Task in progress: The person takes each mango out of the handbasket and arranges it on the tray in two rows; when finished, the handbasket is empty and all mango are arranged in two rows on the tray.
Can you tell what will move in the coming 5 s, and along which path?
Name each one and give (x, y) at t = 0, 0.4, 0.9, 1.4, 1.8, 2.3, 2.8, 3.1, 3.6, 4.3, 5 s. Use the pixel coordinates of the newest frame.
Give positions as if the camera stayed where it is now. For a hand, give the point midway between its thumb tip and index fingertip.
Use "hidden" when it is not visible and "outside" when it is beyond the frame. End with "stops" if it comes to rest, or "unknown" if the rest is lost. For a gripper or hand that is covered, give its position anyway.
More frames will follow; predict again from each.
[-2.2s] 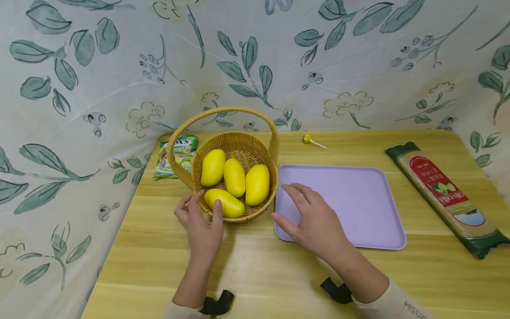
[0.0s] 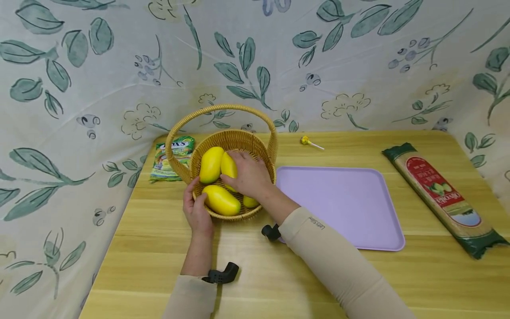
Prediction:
yellow mango: (230, 172) (233, 159) (245, 179) (275, 186) (302, 165) (297, 162) (288, 170) (287, 170) (287, 170) stops
right hand: (228, 163) (233, 153) (247, 174) (277, 182) (308, 160) (306, 156) (298, 164) (297, 165) (298, 166) (298, 166) (291, 168)

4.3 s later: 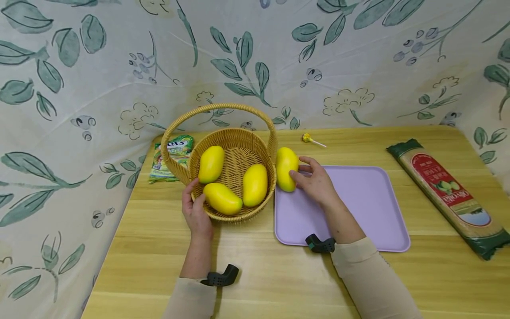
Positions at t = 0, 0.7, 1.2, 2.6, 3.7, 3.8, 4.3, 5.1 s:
yellow mango: (222, 198) (222, 198) (222, 198) (218, 194) (234, 171) (239, 171) (260, 186) (307, 183)
right hand: (300, 165) (292, 169) (233, 194) (216, 193) (234, 165) (241, 164) (262, 177) (309, 176)

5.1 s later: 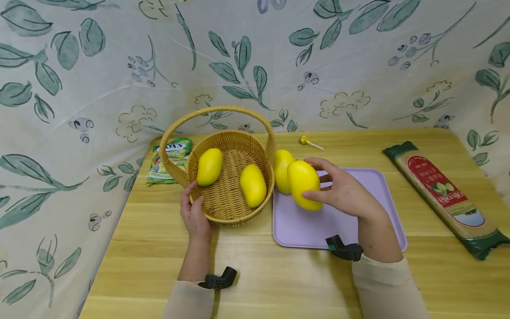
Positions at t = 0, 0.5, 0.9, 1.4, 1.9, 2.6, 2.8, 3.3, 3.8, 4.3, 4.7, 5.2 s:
yellow mango: (304, 184) (323, 171) (329, 172) stops
yellow mango: (253, 185) (253, 185) (253, 185) (253, 185) (253, 185) (253, 185) (253, 185) (253, 185) (253, 185) (242, 184) (237, 185) (235, 187)
right hand: (307, 177) (330, 160) (339, 163) (344, 164) (346, 164) (312, 169) (289, 183) (245, 189) (235, 180) (232, 181) (228, 186) (231, 188)

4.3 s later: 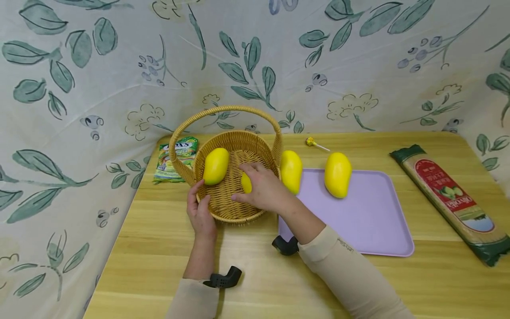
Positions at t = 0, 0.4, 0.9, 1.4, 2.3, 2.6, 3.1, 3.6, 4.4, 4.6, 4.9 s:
yellow mango: (249, 183) (244, 185) (243, 186) (243, 188) (245, 180) (254, 189) (279, 197) (301, 189) (305, 201) (301, 207) (291, 216)
right hand: (239, 181) (235, 186) (238, 188) (239, 188) (242, 180) (248, 193) (275, 199) (299, 183) (305, 190) (303, 196) (293, 205)

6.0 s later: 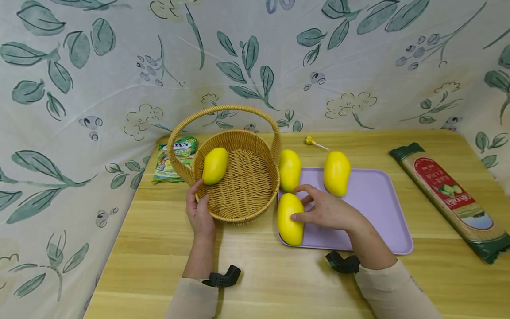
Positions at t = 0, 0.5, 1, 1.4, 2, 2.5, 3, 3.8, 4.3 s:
right hand: (297, 203) (285, 209) (225, 192) (209, 156) (212, 155) (211, 161) (212, 166) (217, 150) (213, 154)

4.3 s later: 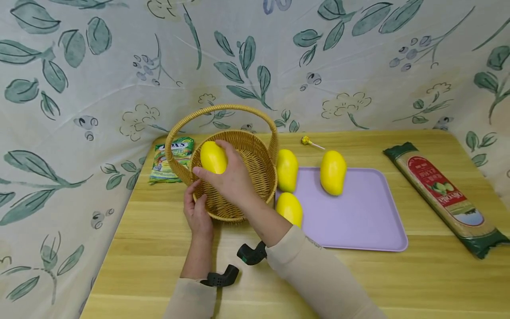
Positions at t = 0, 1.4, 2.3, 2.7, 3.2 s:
yellow mango: (214, 159) (281, 213) (323, 210) (329, 218) (335, 221)
right hand: (211, 153) (276, 212) (324, 199) (331, 207) (340, 209)

